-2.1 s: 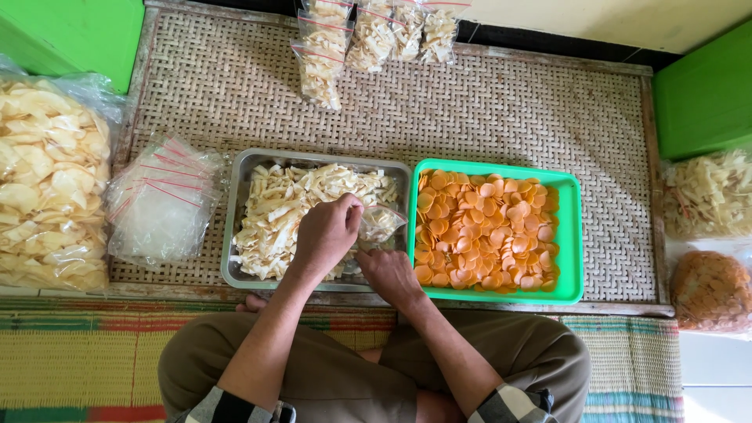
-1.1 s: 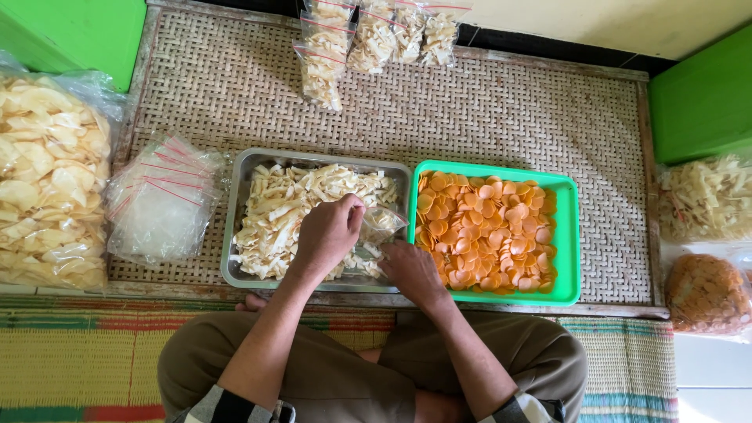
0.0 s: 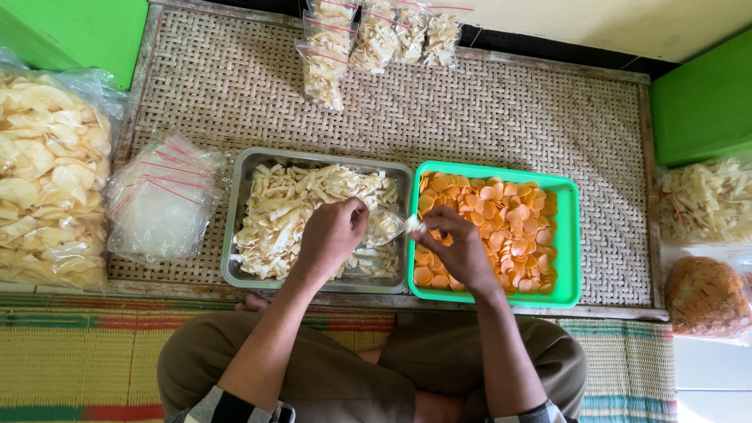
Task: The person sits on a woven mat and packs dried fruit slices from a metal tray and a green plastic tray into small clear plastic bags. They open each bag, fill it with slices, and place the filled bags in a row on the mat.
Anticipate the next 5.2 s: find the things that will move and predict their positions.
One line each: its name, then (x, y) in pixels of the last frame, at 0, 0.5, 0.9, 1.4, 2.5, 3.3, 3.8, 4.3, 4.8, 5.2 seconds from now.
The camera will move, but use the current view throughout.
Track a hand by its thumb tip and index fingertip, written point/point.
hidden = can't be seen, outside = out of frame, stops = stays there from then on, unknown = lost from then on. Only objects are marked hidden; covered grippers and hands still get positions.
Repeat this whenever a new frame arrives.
small clear zip bag with pale slices: (381, 228) (383, 229) (384, 232) (385, 232) (382, 206) (390, 232) stops
left hand: (366, 216)/(367, 219) (373, 216)/(377, 216) (371, 216)/(375, 217) (373, 220)/(367, 218) (367, 194)/(370, 192) (382, 227)/(379, 229) (376, 226)/(378, 224) stops
right hand: (411, 239)/(419, 234) (389, 230)/(393, 226) (392, 237)/(394, 226) (397, 240)/(393, 242) (374, 253)/(374, 254) (411, 232)/(412, 226) (393, 234)/(394, 231) (405, 226)/(397, 220) (407, 241)/(396, 228) (403, 248)/(386, 230)

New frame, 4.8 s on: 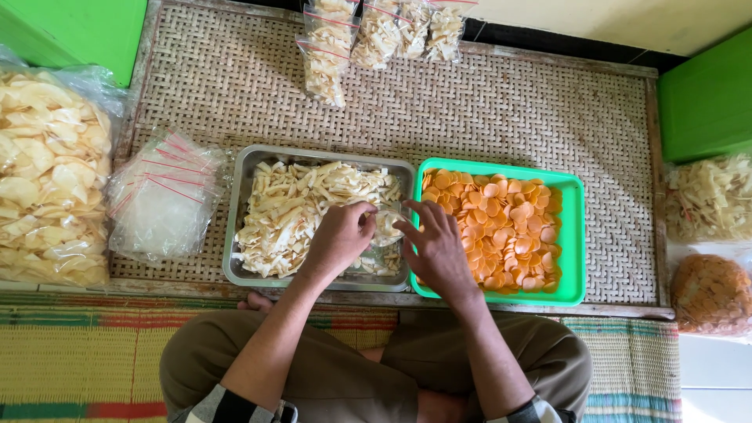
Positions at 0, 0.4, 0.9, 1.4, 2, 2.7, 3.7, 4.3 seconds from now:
small clear zip bag with pale slices: (387, 228) (386, 232) (382, 224) (394, 212) (393, 221) (388, 231) (386, 228) (384, 222)
left hand: (375, 218)/(378, 216) (378, 219)/(381, 219) (366, 211)/(371, 209) (373, 201)/(381, 199) (377, 209)/(384, 207) (380, 218)/(380, 218) (376, 215)/(377, 219) (362, 215)/(362, 218)
right hand: (409, 238)/(397, 226) (405, 245)/(387, 227) (412, 241)/(395, 226) (352, 267)/(354, 243) (377, 259)/(382, 262) (426, 238)/(424, 243) (376, 255)/(382, 232) (383, 273)/(379, 262)

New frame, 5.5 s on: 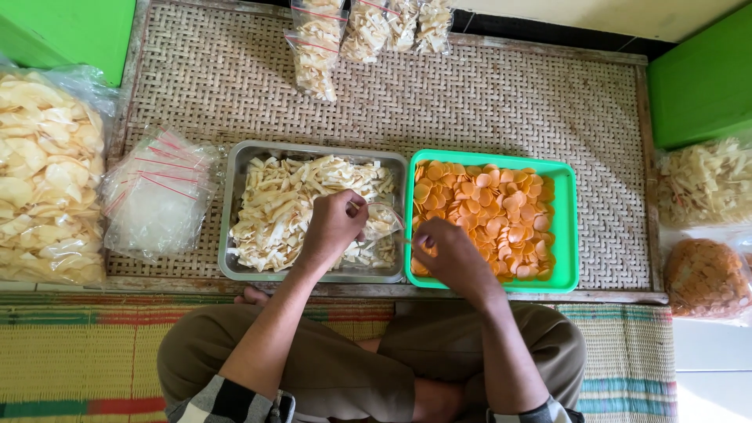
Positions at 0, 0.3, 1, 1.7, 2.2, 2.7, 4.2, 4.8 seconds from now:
left hand: (368, 211)/(368, 211) (372, 211)/(373, 214) (361, 205)/(361, 205) (355, 201)/(358, 202) (368, 209)/(368, 211) (373, 211)/(377, 212) (362, 205)/(367, 208) (363, 204)/(367, 205)
right hand: (412, 247)/(415, 242) (411, 231)/(410, 229) (397, 255)/(393, 251) (358, 259)/(362, 257) (407, 230)/(408, 222) (398, 220)/(397, 211) (353, 259)/(360, 248) (362, 257)/(366, 250)

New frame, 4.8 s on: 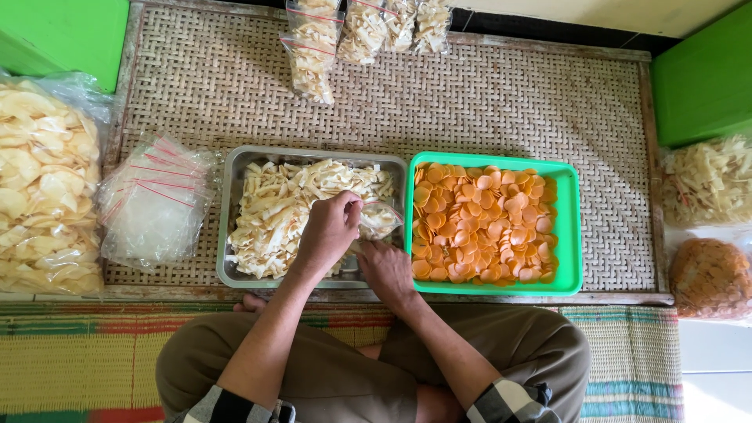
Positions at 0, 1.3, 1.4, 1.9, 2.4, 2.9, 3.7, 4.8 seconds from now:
left hand: (358, 206)/(362, 207) (377, 217)/(378, 217) (377, 217)/(378, 218) (371, 218)/(376, 216) (369, 217)/(373, 217) (374, 217)/(367, 215) (358, 210)/(362, 204) (365, 215)/(371, 212)
right hand: (360, 258)/(363, 252) (391, 229)/(395, 230) (389, 228)/(393, 229) (391, 230)/(383, 221) (409, 247)/(399, 227) (391, 242)/(378, 231) (397, 271)/(390, 262) (392, 266)/(392, 257)

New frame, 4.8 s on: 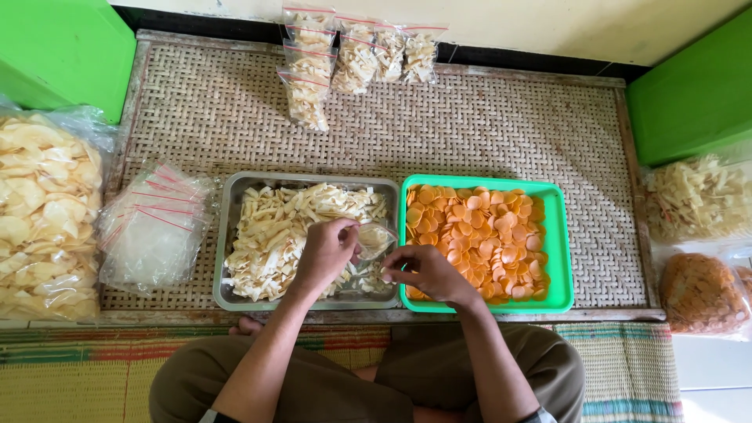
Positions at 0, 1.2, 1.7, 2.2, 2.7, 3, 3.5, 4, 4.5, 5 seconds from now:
left hand: (357, 232)/(363, 229) (348, 224)/(351, 225) (345, 221)/(350, 223) (347, 223)/(351, 225) (350, 227)/(355, 224) (360, 230)/(363, 228) (357, 229)/(361, 227) (348, 228)/(351, 228) (351, 228)/(355, 226) (355, 230)/(361, 228)
right hand: (383, 280)/(383, 272) (371, 278)/(367, 266) (356, 278)/(355, 260) (356, 278)/(358, 269) (374, 274)/(375, 270) (392, 239)/(390, 231) (385, 237)/(383, 230) (357, 282)/(354, 267) (358, 272)/(364, 274) (405, 241)/(397, 238)

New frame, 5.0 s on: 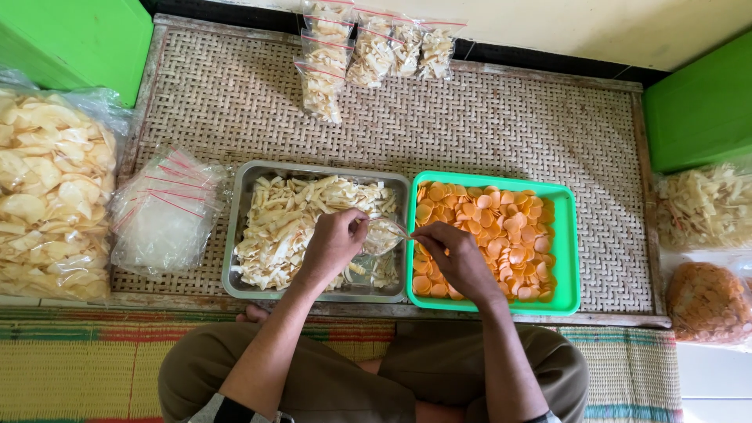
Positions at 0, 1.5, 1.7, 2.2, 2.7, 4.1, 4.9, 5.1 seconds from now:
right hand: (416, 238)/(408, 236) (393, 247)/(396, 246) (398, 245)/(401, 245) (401, 244)/(401, 246) (359, 283)/(359, 271) (389, 236)/(391, 232) (355, 276)/(353, 267) (359, 277)/(353, 266)

